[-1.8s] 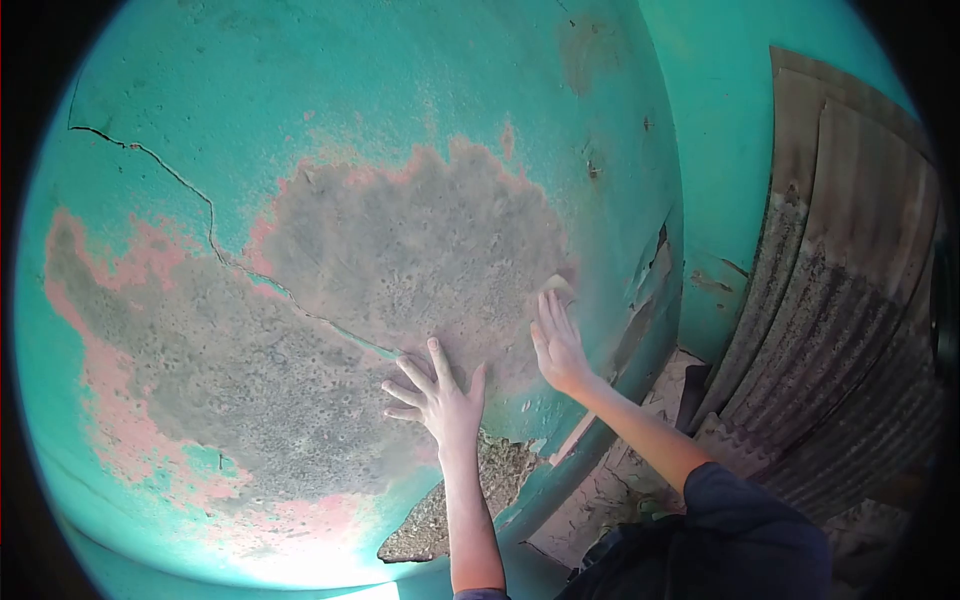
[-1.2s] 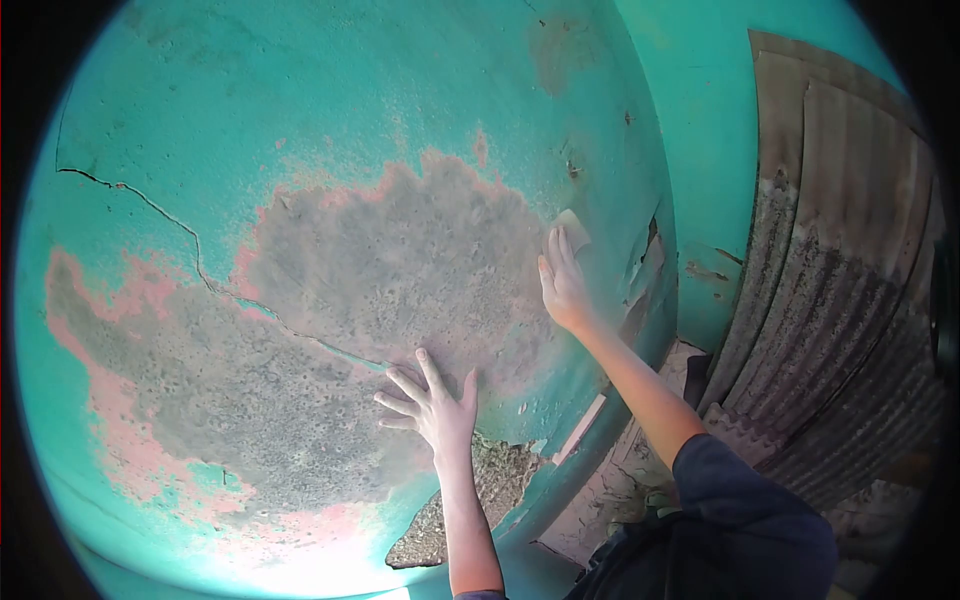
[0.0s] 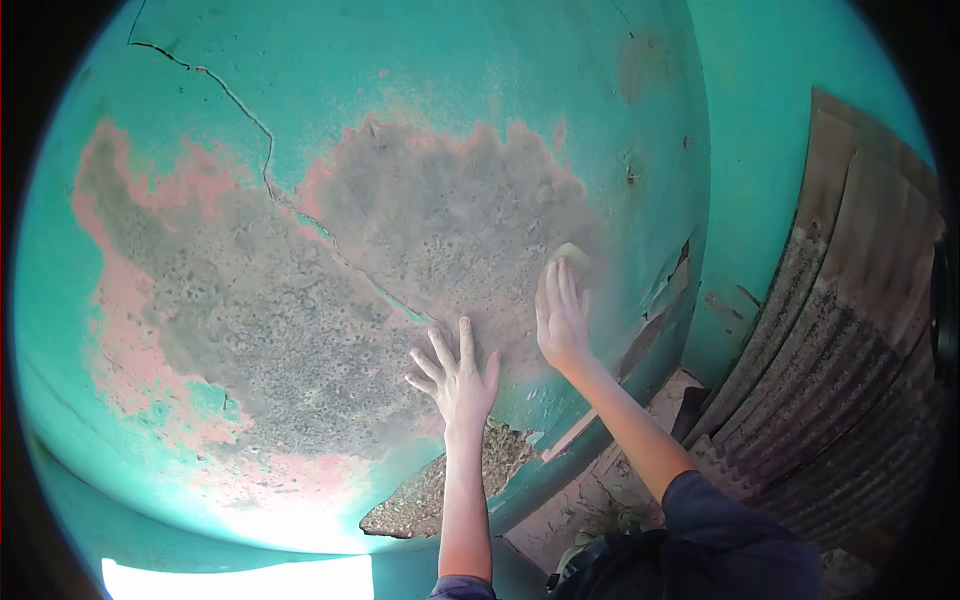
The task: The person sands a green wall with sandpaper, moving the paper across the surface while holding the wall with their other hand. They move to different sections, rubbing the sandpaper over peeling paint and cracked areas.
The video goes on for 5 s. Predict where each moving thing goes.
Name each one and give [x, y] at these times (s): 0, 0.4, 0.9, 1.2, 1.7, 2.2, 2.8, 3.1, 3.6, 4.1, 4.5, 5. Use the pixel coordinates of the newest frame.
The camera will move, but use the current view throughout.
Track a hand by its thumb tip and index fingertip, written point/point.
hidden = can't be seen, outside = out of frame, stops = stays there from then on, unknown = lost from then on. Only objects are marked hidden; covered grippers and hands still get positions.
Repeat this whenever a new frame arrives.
folded sandpaper sheet: [567, 265] [526, 301] [447, 369] [399, 400] [320, 398] [374, 366] [394, 413] [402, 427] [409, 411] [391, 411] [373, 368] [462, 393]
left hand: [500, 358]/[457, 322] [494, 384]/[457, 346] [432, 443]/[386, 419] [386, 472]/[339, 454] unknown
right hand: [534, 323]/[535, 278] [522, 344]/[509, 305] [466, 398]/[433, 367] [415, 410]/[380, 384] [338, 433]/[305, 406] [362, 411]/[336, 381] [409, 424]/[385, 400] [418, 443]/[388, 422] [418, 434]/[395, 407] [408, 428]/[380, 400] [370, 417]/[342, 387] [439, 433]/[422, 404]

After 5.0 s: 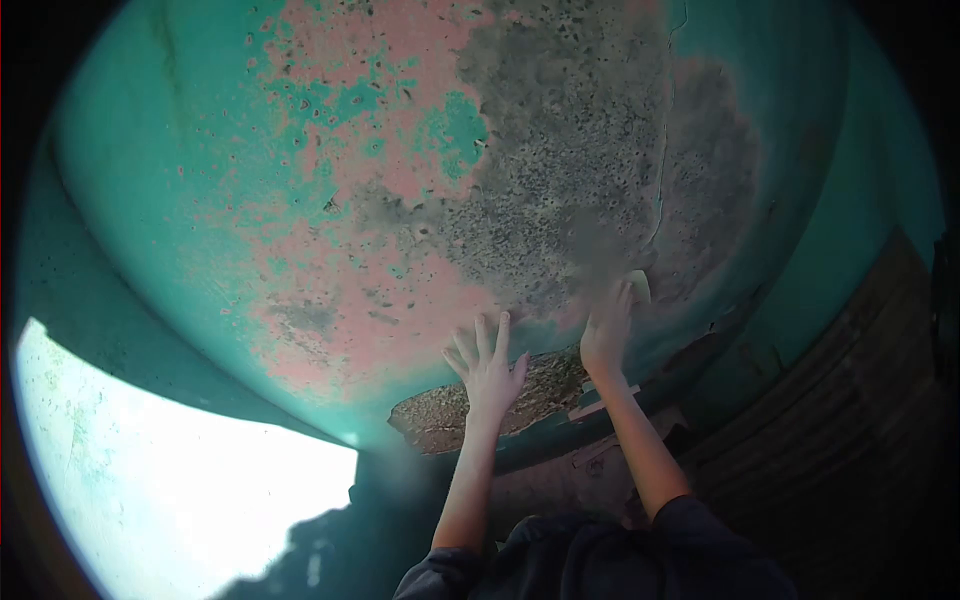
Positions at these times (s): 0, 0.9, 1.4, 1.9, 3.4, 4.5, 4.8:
folded sandpaper sheet: [631, 289] [581, 314] [617, 324] [589, 329] [623, 329] [657, 326] [631, 340]
left hand: [527, 358]/[503, 314] [528, 332]/[493, 303] [514, 332]/[488, 304] [512, 331]/[486, 301] [509, 331]/[488, 302] [634, 299]/[632, 253] [636, 298]/[633, 253]
right hand: [579, 322]/[588, 285] [548, 340]/[576, 308] [573, 328]/[600, 317] [560, 337]/[586, 324] [608, 328]/[619, 320] [639, 322]/[647, 317] [619, 340]/[629, 331]

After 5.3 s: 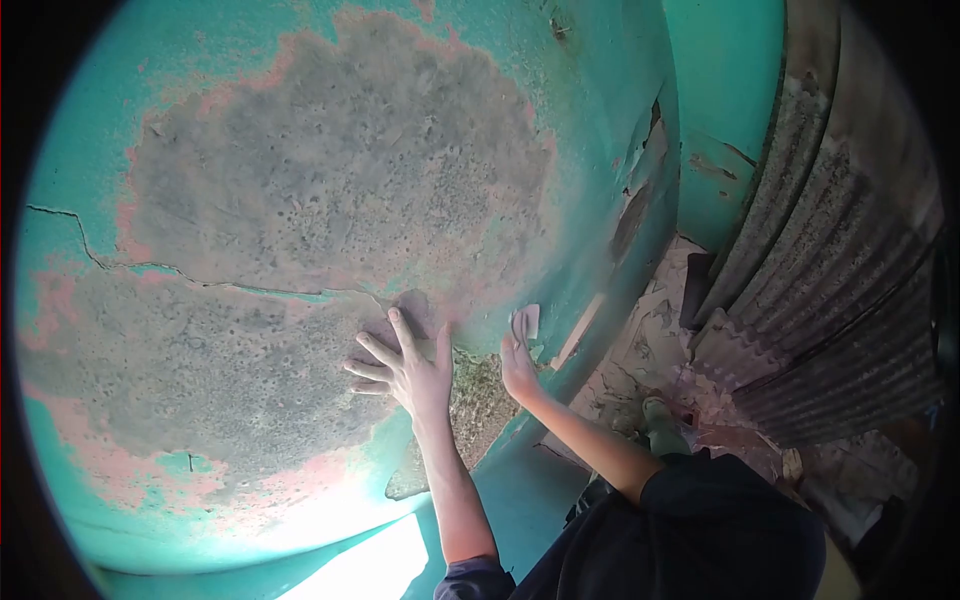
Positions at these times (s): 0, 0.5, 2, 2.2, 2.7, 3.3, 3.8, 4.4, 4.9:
folded sandpaper sheet: [526, 322] [522, 320] [548, 280] [527, 292] [555, 257] [534, 278] [524, 286] [476, 288] [394, 346]
right hand: [501, 338]/[514, 313] [498, 333]/[514, 311] [517, 287]/[532, 275] [506, 297]/[521, 278] [523, 281]/[534, 260] [511, 299]/[523, 272] [500, 310]/[513, 279] [467, 324]/[463, 284] [407, 383]/[369, 360]

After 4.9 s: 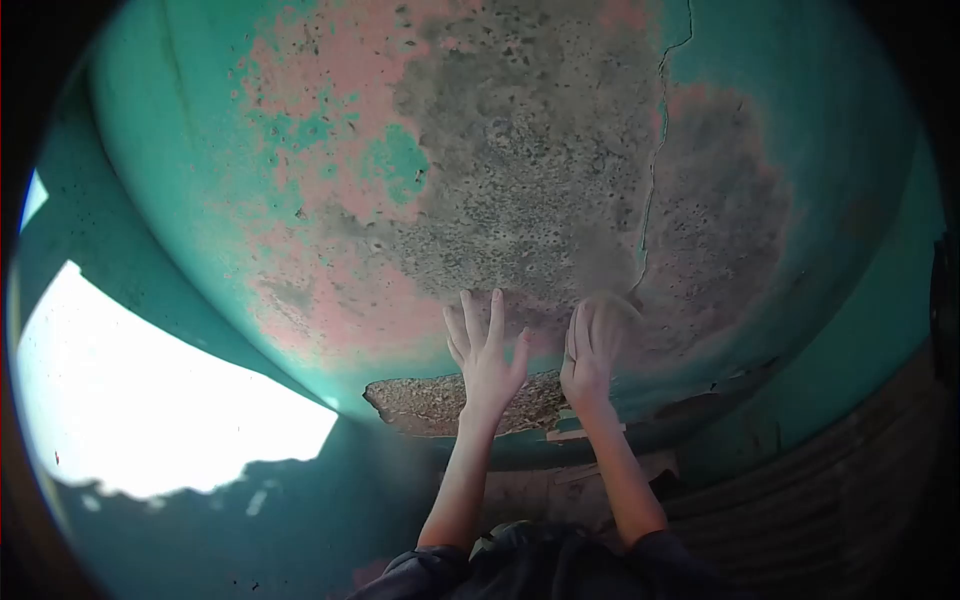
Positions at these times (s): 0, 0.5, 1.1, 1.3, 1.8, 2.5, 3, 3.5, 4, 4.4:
folded sandpaper sheet: [603, 318] [559, 283] [510, 289] [498, 307] [433, 256] [428, 267] [425, 268] [480, 307] [501, 318] [515, 309]
left hand: [526, 337]/[497, 295] [473, 343]/[442, 303] [453, 356]/[425, 316] [450, 361]/[425, 320] [449, 366]/[428, 325] [448, 373]/[421, 335] [449, 374]/[423, 336] [451, 376]/[423, 336] stops
right hand: [572, 344]/[580, 306] [527, 323]/[535, 276] [478, 328]/[486, 285] [469, 334]/[472, 294] [414, 306]/[406, 257] [409, 315]/[403, 261] [408, 318]/[403, 263] [449, 340]/[460, 287] [472, 341]/[494, 293] [481, 327]/[509, 282]

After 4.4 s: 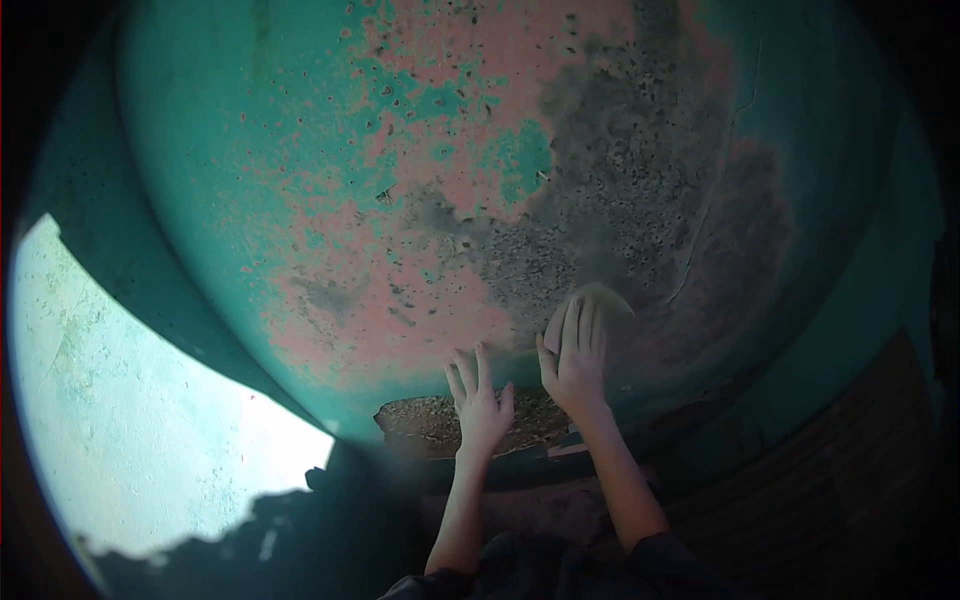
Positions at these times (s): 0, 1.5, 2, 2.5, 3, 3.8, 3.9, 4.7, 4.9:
folded sandpaper sheet: [585, 316] [668, 255] [673, 215] [641, 233] [565, 242] [548, 262] [543, 245] [529, 220] [533, 263]
left hand: [508, 389]/[478, 347] [614, 330]/[594, 276] [608, 335]/[596, 283] [600, 363]/[579, 318] [537, 341]/[502, 301] [502, 341]/[477, 299] [503, 342]/[479, 299] [493, 303]/[452, 271] [491, 303]/[452, 271]
right hand: [546, 336]/[582, 290] [636, 290]/[652, 241] [645, 264]/[653, 209] [621, 283]/[615, 231] [551, 288]/[538, 237] [522, 290]/[522, 237] [520, 285]/[517, 230] [503, 276]/[501, 220] [506, 288]/[506, 234]

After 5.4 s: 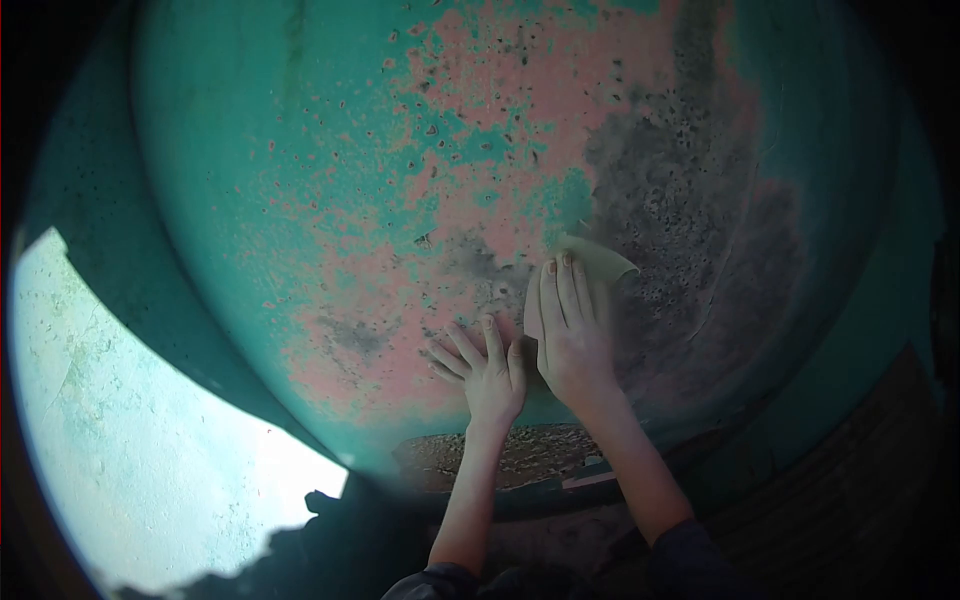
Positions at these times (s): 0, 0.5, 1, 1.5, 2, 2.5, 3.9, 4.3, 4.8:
folded sandpaper sheet: [574, 279] [574, 276] [589, 325] [641, 315] [680, 281] [716, 243] [756, 112] stops
right hand: [544, 332]/[549, 277] [543, 326]/[549, 270] [564, 355]/[574, 304] [606, 350]/[622, 300] [630, 319]/[673, 267] [677, 285]/[717, 226] [741, 152]/[746, 97] [740, 141]/[745, 86] [731, 149]/[738, 93]

